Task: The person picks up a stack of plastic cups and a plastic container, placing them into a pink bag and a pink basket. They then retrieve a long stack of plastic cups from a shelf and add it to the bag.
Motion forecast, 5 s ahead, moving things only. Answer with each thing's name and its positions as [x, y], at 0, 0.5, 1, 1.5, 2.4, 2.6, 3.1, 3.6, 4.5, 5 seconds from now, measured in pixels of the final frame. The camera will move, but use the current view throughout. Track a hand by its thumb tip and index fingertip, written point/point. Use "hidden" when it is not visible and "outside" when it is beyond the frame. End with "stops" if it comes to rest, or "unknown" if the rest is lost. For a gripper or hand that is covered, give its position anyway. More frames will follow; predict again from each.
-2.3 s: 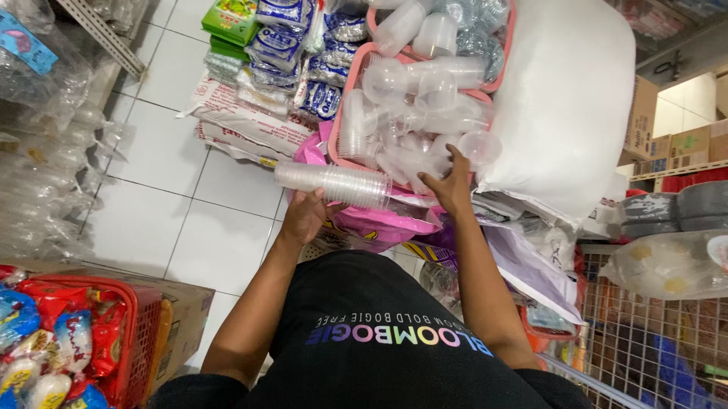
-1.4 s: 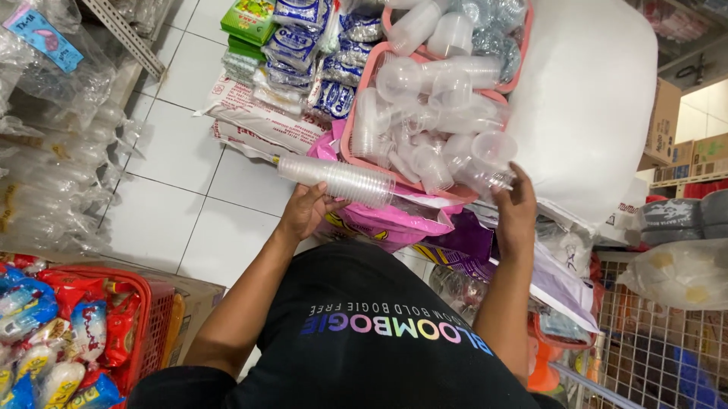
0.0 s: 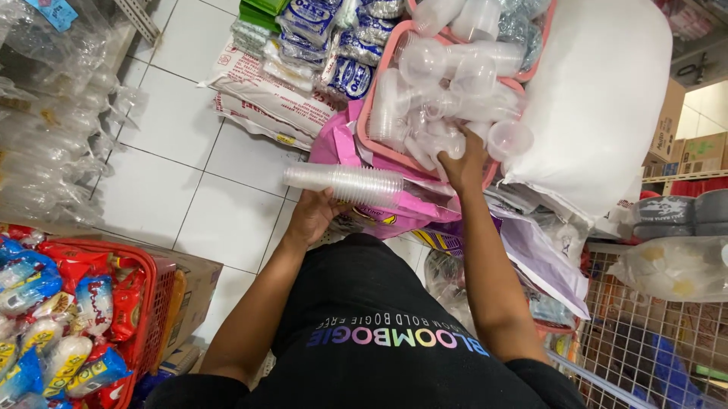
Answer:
long stack of clear plastic cups: [344, 184] [364, 184] [338, 182] [317, 185] [348, 181] [313, 173] [338, 169] [415, 205] [395, 216] [415, 229]
clear plastic cup: [448, 141] [443, 201] hidden hidden hidden hidden hidden hidden hidden hidden
clear plastic cup: hidden [451, 155] [438, 140] [433, 184] hidden hidden hidden hidden hidden hidden
clear plastic cup: hidden hidden hidden hidden hidden hidden hidden hidden [482, 141] [496, 205]
left hand: [330, 188]/[337, 172] [347, 188]/[353, 173] [320, 188]/[330, 170] [304, 190]/[313, 179] [331, 184]/[335, 166] [296, 181]/[297, 163] [316, 172]/[324, 161] [394, 209]/[404, 203] [378, 228]/[380, 215] [402, 244]/[401, 230]
right hand: [441, 153]/[461, 123] [451, 209]/[461, 175] [427, 153]/[457, 123] [448, 195]/[461, 161] [424, 143]/[448, 126] [420, 114]/[441, 88] [466, 159]/[472, 142] [463, 234]/[465, 222] [470, 174]/[471, 153] [516, 201]/[519, 189]

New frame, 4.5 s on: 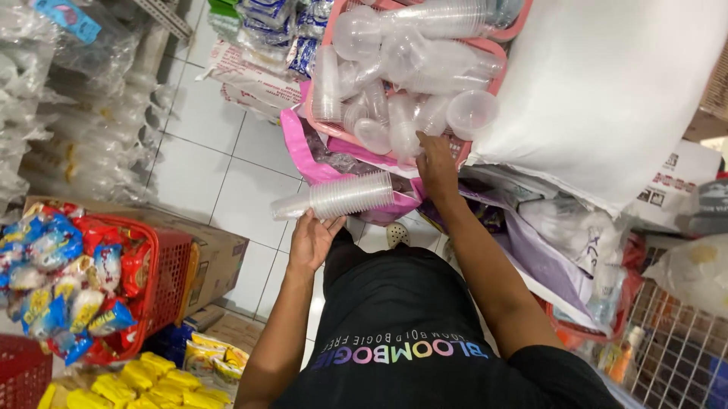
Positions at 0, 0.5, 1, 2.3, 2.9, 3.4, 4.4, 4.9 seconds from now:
long stack of clear plastic cups: [333, 198] [355, 212] [382, 217] [289, 161] [335, 184] [316, 216] [293, 217] [294, 175]
clear plastic cup: [431, 118] [453, 190] hidden hidden hidden hidden hidden hidden
clear plastic cup: hidden hidden hidden [407, 148] [400, 211] hidden hidden hidden
left hand: [309, 209]/[322, 197] [333, 226]/[342, 213] [361, 225]/[366, 214] [258, 165]/[276, 160] [304, 177]/[324, 174] [283, 217]/[298, 207] [262, 223]/[272, 213] [262, 170]/[275, 171]
right hand: [421, 156]/[419, 132] [477, 187]/[481, 173] [441, 206]/[443, 194] [421, 166]/[427, 147] [414, 211]/[418, 199] [413, 179]/[444, 163] [405, 164]/[447, 144] [399, 165]/[440, 152]

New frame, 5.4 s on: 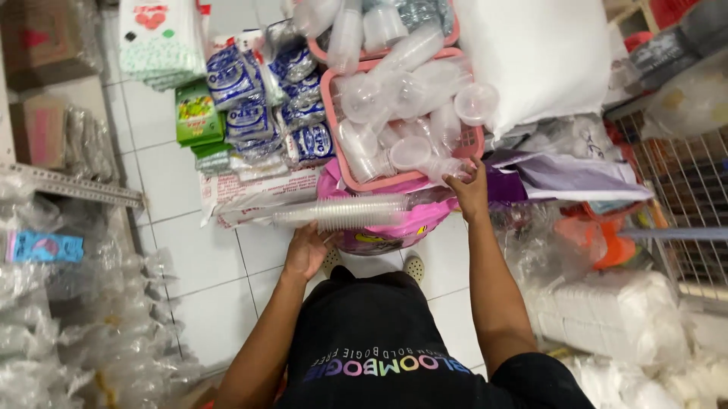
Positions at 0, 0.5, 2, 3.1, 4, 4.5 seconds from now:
long stack of clear plastic cups: [339, 212] [342, 207] [407, 262] [407, 247] [367, 204] [395, 242]
clear plastic cup: [446, 169] [440, 172] [441, 146] [457, 150] hidden hidden
left hand: [315, 222]/[327, 214] [316, 215]/[329, 205] [392, 291]/[384, 273] [389, 268]/[385, 256] [334, 214]/[342, 201] [371, 266]/[372, 248]
right hand: [446, 176]/[472, 153] [452, 179]/[467, 158] [443, 158]/[446, 128] [454, 160]/[467, 126] [445, 179]/[445, 161] [436, 150]/[449, 119]

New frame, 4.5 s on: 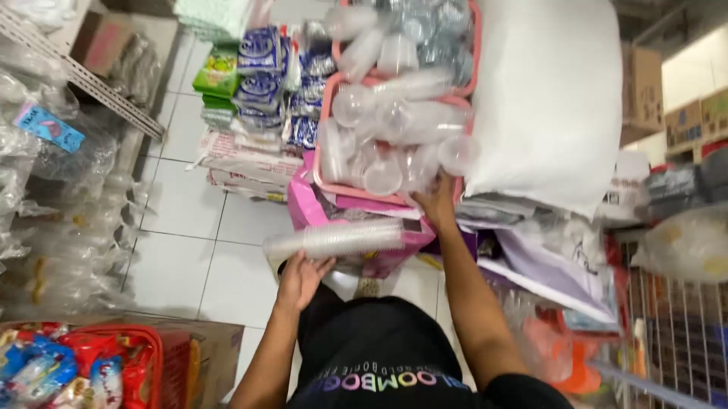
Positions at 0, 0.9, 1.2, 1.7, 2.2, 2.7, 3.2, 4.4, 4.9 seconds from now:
long stack of clear plastic cups: [336, 240] [364, 226] [327, 210] [297, 177] [308, 190] [316, 187] [360, 218] [371, 267] [327, 254]
clear plastic cup: hidden [431, 164] [427, 158] [437, 209] hidden hidden hidden hidden hidden
left hand: [302, 250]/[313, 237] [329, 228]/[337, 222] [288, 216]/[305, 209] [258, 168]/[279, 167] [278, 174]/[298, 173] [290, 168]/[315, 166] [324, 196]/[353, 200] [323, 256]/[353, 249] [280, 256]/[316, 246]
right hand: [414, 176]/[440, 155] [443, 226]/[442, 208] [408, 175]/[445, 161] [457, 222]/[473, 210] [362, 227]/[376, 217] [371, 229]/[361, 224] [441, 235]/[409, 222] [410, 186]/[417, 175] [432, 172]/[434, 160]

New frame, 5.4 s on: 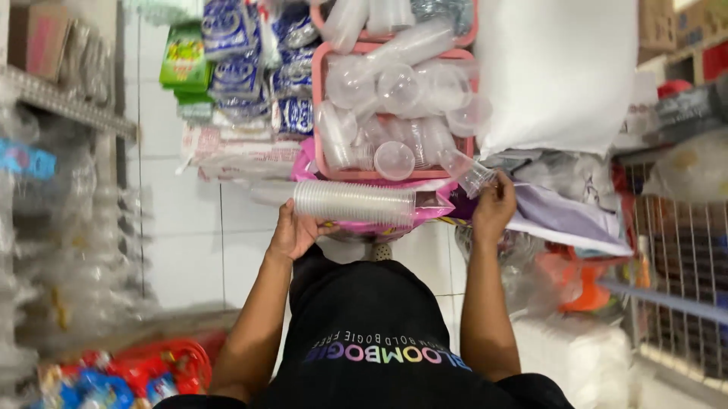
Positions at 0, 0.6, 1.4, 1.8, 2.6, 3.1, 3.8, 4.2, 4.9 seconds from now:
long stack of clear plastic cups: [337, 202] [313, 168] [292, 185] [342, 220] [364, 242] [375, 229] [368, 261] [341, 247] [339, 195]
clear plastic cup: [468, 173] [417, 209] hidden hidden hidden hidden hidden hidden hidden
clear plastic cup: hidden hidden [437, 152] [454, 158] [485, 178] [486, 209] hidden hidden hidden
clear plastic cup: hidden hidden hidden hidden hidden hidden [449, 152] [431, 155] [462, 203]
left hand: [288, 200]/[324, 192] [267, 148]/[311, 156] [243, 192]/[280, 179] [298, 241]/[323, 217] [330, 269]/[346, 242] [343, 253]/[359, 228] [338, 293]/[349, 261] [304, 271]/[324, 247] [294, 201]/[327, 193]
right hand: [488, 187]/[495, 172] [420, 214]/[436, 191] [450, 164]/[453, 149] [468, 168]/[472, 151] [508, 182]/[526, 156] [506, 198]/[517, 174] [463, 175]/[473, 155] [447, 165]/[448, 149] [491, 202]/[505, 186]

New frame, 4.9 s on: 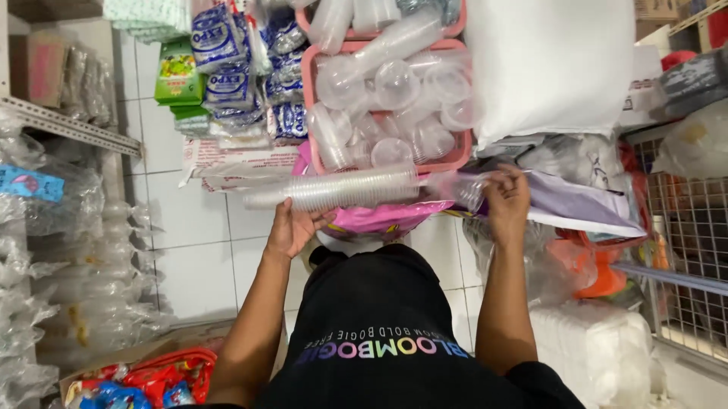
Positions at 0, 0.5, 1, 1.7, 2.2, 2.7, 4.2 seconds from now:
long stack of clear plastic cups: [332, 189] [369, 207] [348, 233] [342, 203] [350, 213] [348, 255] [316, 205]
clear plastic cup: hidden [441, 145] [428, 143] [443, 211] hidden hidden hidden
left hand: [287, 197]/[321, 188] [323, 227]/[349, 207] [310, 259]/[331, 235] [293, 201]/[329, 194] [297, 225]/[327, 209] [311, 290]/[328, 262] [262, 234]/[289, 211]
right hand: [487, 187]/[500, 170] [468, 161]/[476, 148] [443, 151]/[448, 130] [458, 205]/[468, 190] [446, 158]/[452, 138] [450, 146]/[446, 127] [439, 152]/[431, 139]

